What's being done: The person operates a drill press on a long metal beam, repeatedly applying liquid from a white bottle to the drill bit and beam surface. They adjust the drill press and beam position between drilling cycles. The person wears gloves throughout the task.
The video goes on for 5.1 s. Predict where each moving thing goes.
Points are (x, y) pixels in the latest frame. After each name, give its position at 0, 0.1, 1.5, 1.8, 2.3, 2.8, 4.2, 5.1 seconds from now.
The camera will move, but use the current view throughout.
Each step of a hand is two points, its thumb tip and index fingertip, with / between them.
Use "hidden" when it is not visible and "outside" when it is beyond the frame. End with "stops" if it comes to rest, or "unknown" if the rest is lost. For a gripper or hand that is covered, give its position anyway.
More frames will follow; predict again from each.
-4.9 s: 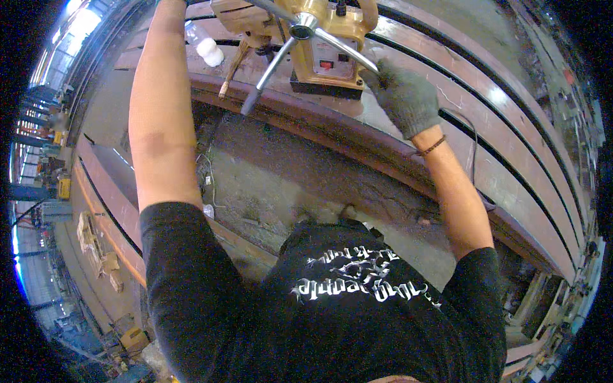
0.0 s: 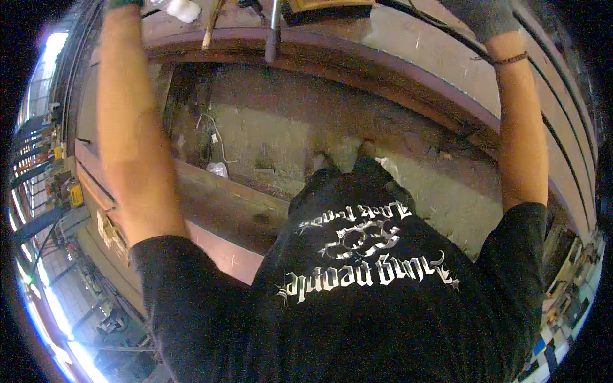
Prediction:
yellow magnetic drill press with three-spoke feed handle: (321, 5) (306, 5) outside outside outside outside outside outside
right hand: outside outside outside outside outside (313, 35)/(316, 24) outside (265, 48)/(265, 53)

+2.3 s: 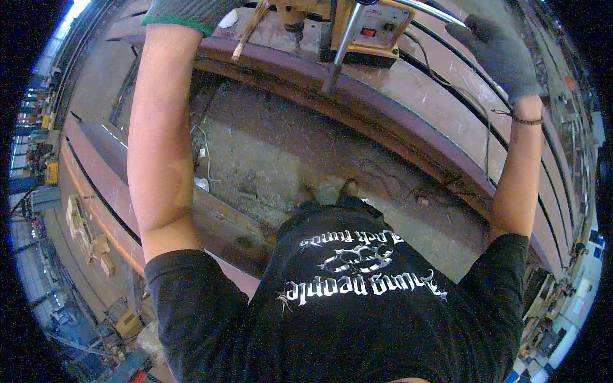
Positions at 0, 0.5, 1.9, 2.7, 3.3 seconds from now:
left hand: outside (162, 71)/(144, 66) outside (288, 75)/(282, 52) (273, 80)/(266, 78)
right hand: (452, 29)/(471, 33) (338, 78)/(342, 69) (483, 28)/(482, 21) (299, 80)/(295, 84) (438, 72)/(444, 72)

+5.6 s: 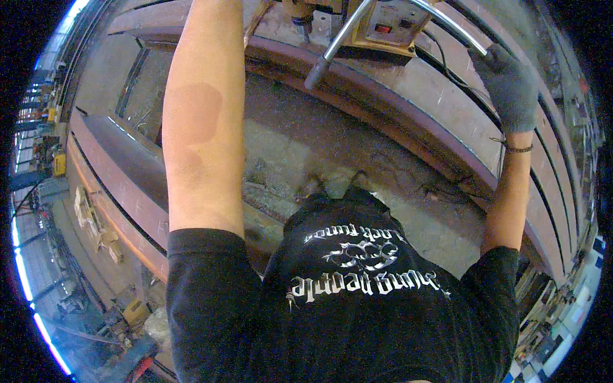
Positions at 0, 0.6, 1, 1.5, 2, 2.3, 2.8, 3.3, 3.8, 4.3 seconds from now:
yellow magnetic drill press with three-spoke feed handle: (383, 19) (386, 16) (380, 15) (383, 23) (381, 21) (381, 19) (376, 13) (375, 12) outside (196, 17)
plastic bottle of white liquid: (222, 2) (222, 2) (222, 2) (222, 2) (222, 2) (222, 2) (222, 2) (222, 2) (222, 2) outside
right hand: (473, 52)/(493, 62) (471, 50)/(489, 58) (467, 50)/(486, 58) (476, 39)/(495, 32) (485, 39)/(502, 40) (484, 38)/(503, 38) (312, 72)/(318, 72) (494, 48)/(505, 39) outside (153, 32)/(183, 13)

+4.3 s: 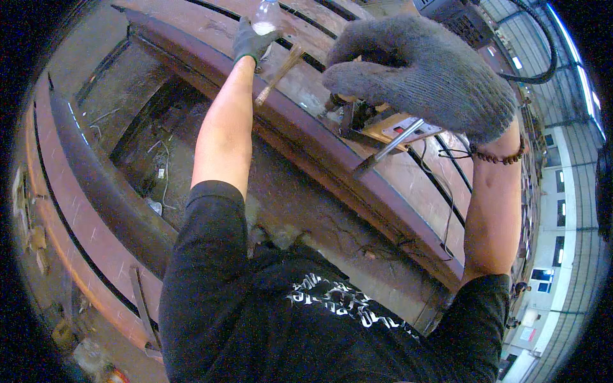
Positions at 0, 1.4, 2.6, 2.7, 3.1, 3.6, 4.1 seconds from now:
yellow magnetic drill press with three-spoke feed handle: (393, 121) (420, 149) (425, 164) (425, 164) (417, 154) (425, 164) (418, 155)
plastic bottle of white liquid: (265, 21) (347, 223) (350, 219) stops
left hand: (279, 33)/(242, 19) (355, 205)/(334, 200) (346, 194)/(348, 198) (344, 193)/(347, 197) (345, 193)/(346, 194) stops
right hand: (332, 85)/(342, 76) (302, 34)/(306, 25) (325, 75)/(359, 84) (324, 79)/(357, 83) (305, 69)/(339, 70) (316, 80)/(354, 85) (308, 75)/(330, 73)

